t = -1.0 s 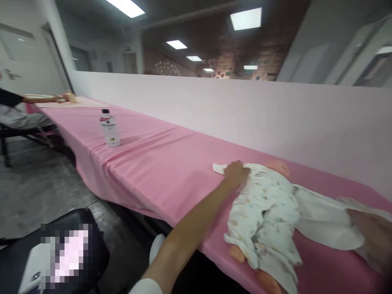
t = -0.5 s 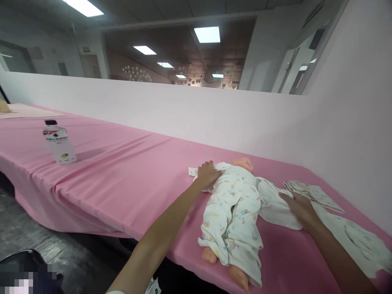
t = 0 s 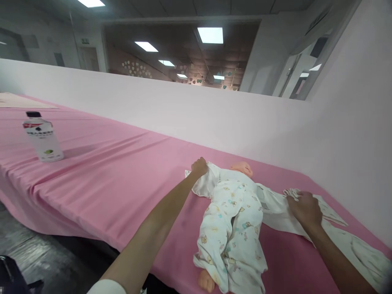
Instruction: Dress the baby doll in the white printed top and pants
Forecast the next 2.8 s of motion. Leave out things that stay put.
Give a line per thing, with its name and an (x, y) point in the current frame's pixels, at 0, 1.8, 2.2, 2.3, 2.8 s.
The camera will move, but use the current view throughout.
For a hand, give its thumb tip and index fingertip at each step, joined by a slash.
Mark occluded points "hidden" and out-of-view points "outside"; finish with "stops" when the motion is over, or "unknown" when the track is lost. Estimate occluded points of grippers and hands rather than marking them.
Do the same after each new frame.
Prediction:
right hand: (288, 193)/(292, 191) (219, 174)/(221, 167) (300, 218)/(301, 225) (299, 222)/(299, 227) (350, 237)/(347, 235)

